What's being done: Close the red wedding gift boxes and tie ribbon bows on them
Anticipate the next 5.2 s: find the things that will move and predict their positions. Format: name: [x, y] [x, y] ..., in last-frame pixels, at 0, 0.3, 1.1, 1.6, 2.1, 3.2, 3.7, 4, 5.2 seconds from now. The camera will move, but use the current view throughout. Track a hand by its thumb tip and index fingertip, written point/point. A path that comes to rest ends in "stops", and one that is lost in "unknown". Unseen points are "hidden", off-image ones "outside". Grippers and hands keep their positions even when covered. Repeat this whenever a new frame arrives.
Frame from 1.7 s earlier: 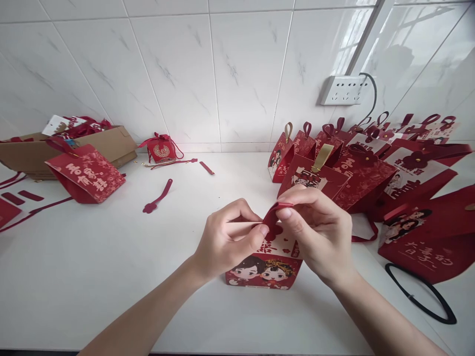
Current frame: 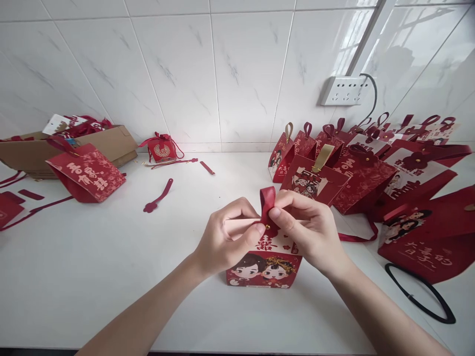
red and cream gift box with cartoon wedding couple: [263, 254] [264, 246] [263, 239] [262, 241] [343, 260] [253, 277] [267, 302] [274, 303] [267, 292]
left hand: [262, 225]/[257, 230] [260, 216]/[253, 219] [229, 188]/[226, 218] [229, 187]/[222, 220] [255, 207]/[262, 204] [241, 203]/[239, 203] [241, 207]/[231, 221] [239, 201]/[232, 222] [239, 200]/[246, 223]
right hand: [269, 208]/[271, 220] [277, 193]/[274, 199] [281, 188]/[276, 204] [287, 187]/[294, 217] [281, 190]/[271, 198] [273, 213]/[290, 233] [272, 218]/[289, 239] [272, 218]/[290, 236] [272, 211]/[287, 231]

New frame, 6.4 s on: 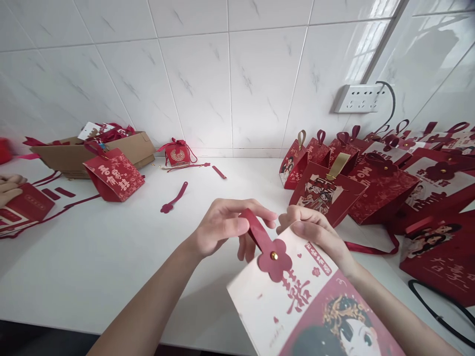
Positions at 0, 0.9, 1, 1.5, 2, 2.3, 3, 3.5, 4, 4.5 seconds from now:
red and cream gift box with cartoon wedding couple: [312, 307] [331, 311] [331, 312] [332, 312] [332, 312] [326, 312] [271, 277] [257, 271] [260, 282] [270, 222]
left hand: [254, 221]/[277, 223] [252, 235]/[255, 231] [251, 234]/[254, 231] [247, 238]/[251, 236] [249, 234]/[249, 241] [248, 235]/[245, 244] [240, 186]/[256, 195] [259, 200]/[253, 202] [257, 199]/[251, 207] [238, 183]/[254, 194]
right hand: [290, 221]/[305, 240] [297, 228]/[307, 241] [296, 227]/[307, 241] [297, 227]/[308, 240] [295, 227]/[304, 243] [292, 229]/[302, 244] [286, 210]/[297, 230] [282, 212]/[293, 231] [278, 213]/[291, 232] [307, 185]/[302, 197]

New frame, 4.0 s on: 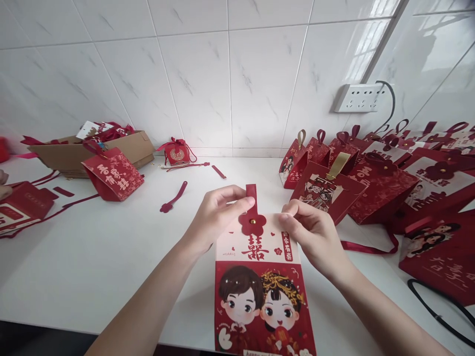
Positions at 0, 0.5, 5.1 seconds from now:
red and cream gift box with cartoon wedding couple: [260, 282] [270, 222] hidden
left hand: [257, 198]/[251, 207] [238, 182]/[254, 193] [91, 204]/[27, 199]
right hand: [278, 213]/[291, 232] [307, 185]/[302, 197] [258, 279]/[268, 293]

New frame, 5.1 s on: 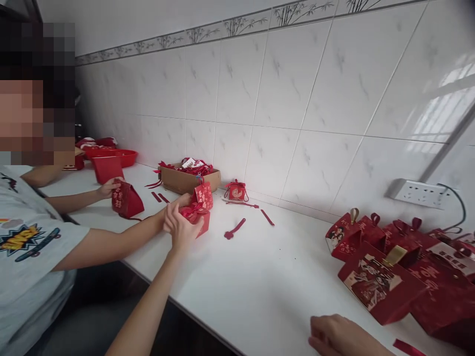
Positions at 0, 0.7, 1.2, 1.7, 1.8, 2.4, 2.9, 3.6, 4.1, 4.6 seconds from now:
small red gift box with ribbon bow and cord handle: [195, 220] [307, 235] [328, 264] [319, 262] [322, 262] [317, 257] [315, 254] [317, 254] [315, 255] [313, 255]
left hand: [199, 215]/[178, 203] [309, 254]/[290, 222] [296, 242]/[294, 232] [311, 265]/[297, 239] [312, 266]/[298, 238] [305, 250]/[299, 249] [302, 243]/[295, 246] [306, 248]/[298, 252] [302, 244]/[298, 249] [298, 242]/[296, 248]
right hand: [312, 329]/[320, 350] [302, 274]/[316, 242] [348, 262]/[334, 256] [339, 259]/[335, 249] [348, 257]/[341, 256] [332, 256]/[322, 262] [336, 256]/[335, 272] [335, 256]/[337, 264] [336, 258]/[342, 273] [335, 256]/[337, 270]

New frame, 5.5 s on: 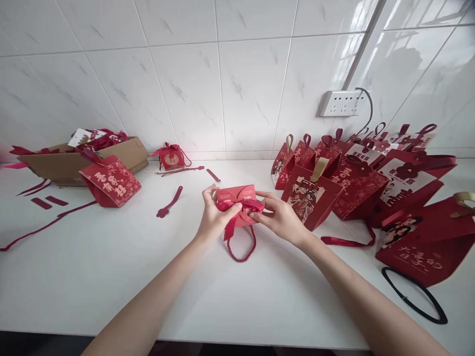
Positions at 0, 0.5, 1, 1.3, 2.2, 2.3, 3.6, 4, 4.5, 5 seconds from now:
left hand: [239, 203]/[220, 190] [243, 207]/[226, 190] [236, 205]/[223, 191] [244, 209]/[229, 187] [236, 202]/[231, 211] [237, 202]/[232, 210] [240, 206]/[223, 209] stops
right hand: [251, 214]/[258, 218] [256, 224]/[258, 244] [259, 210]/[264, 197] [248, 223]/[255, 184] [256, 210]/[264, 177] [254, 210]/[264, 178] [223, 236]/[238, 259] [236, 223]/[231, 255] [223, 246]/[227, 262] [219, 259]/[224, 270]

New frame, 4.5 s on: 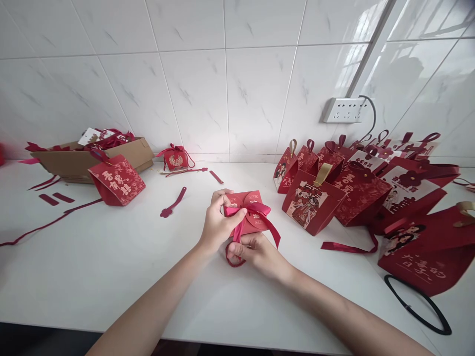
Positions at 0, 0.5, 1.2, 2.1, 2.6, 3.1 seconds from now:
small red gift box with ribbon bow and cord handle: [246, 213] [246, 214] [251, 216] [248, 222] [241, 222] [248, 229]
left hand: [242, 208]/[226, 213] [243, 210]/[227, 213] [250, 216]/[232, 220] [235, 206]/[225, 217] [236, 208]/[229, 211] [237, 202]/[235, 207]
right hand: [226, 246]/[230, 262] [223, 259]/[227, 270] [265, 203]/[271, 211] unknown

